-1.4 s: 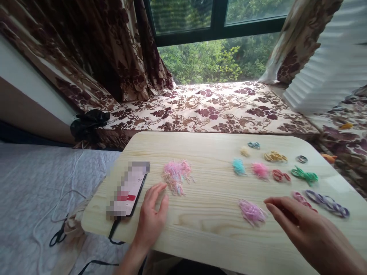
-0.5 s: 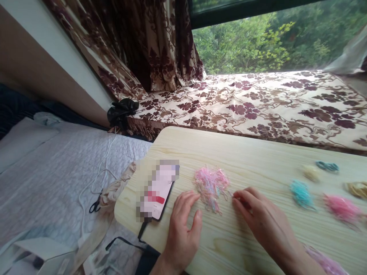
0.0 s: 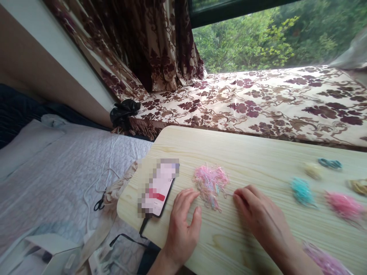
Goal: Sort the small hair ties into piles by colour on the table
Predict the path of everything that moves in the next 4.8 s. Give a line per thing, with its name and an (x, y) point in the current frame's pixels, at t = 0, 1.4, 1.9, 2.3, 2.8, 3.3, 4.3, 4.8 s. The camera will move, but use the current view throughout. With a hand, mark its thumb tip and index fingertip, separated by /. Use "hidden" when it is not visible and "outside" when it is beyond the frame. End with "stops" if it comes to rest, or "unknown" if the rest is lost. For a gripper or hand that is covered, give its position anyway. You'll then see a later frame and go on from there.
small lilac hair tie: (232, 196) (344, 274) hidden hidden hidden hidden hidden hidden
small pale purple hair tie: hidden hidden hidden (224, 196) (230, 200) (230, 199) hidden outside
right hand: (235, 193)/(235, 202) outside (259, 232)/(254, 223) (235, 203)/(222, 196) (247, 204)/(241, 200) (234, 198)/(234, 203) unknown

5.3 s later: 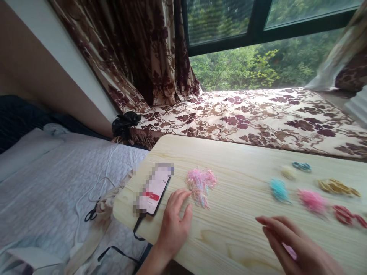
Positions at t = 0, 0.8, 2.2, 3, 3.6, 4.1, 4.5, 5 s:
small pale yellow hair tie: hidden (219, 186) (215, 193) (219, 195) (273, 221) (305, 182) (292, 170) hidden

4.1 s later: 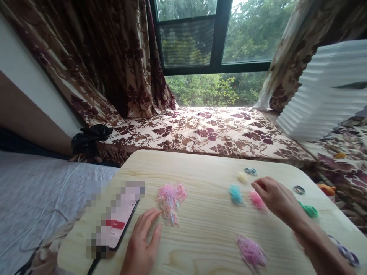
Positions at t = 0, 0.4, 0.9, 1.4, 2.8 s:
small pale yellow hair tie: (252, 184) (245, 175) hidden hidden hidden
right hand: (249, 182)/(254, 187) (242, 176)/(245, 171) (243, 174)/(246, 171) (222, 213)/(221, 207) (179, 216)/(182, 219)

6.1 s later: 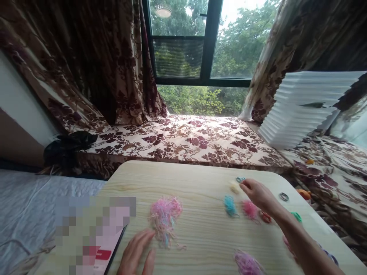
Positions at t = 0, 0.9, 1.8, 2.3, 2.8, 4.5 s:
small peach-pink hair tie: (182, 247) (182, 247) (183, 248) (200, 248) (201, 256) hidden
right hand: (235, 185)/(237, 182) (216, 229)/(217, 228) (181, 241)/(185, 257) (199, 249)/(201, 255) (205, 267)/(200, 259) unknown

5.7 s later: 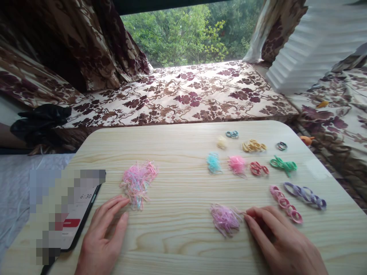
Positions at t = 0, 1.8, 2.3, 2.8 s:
small peach-pink hair tie: (243, 213) (245, 160) hidden hidden
right hand: (249, 215)/(245, 215) (248, 160)/(246, 163) unknown

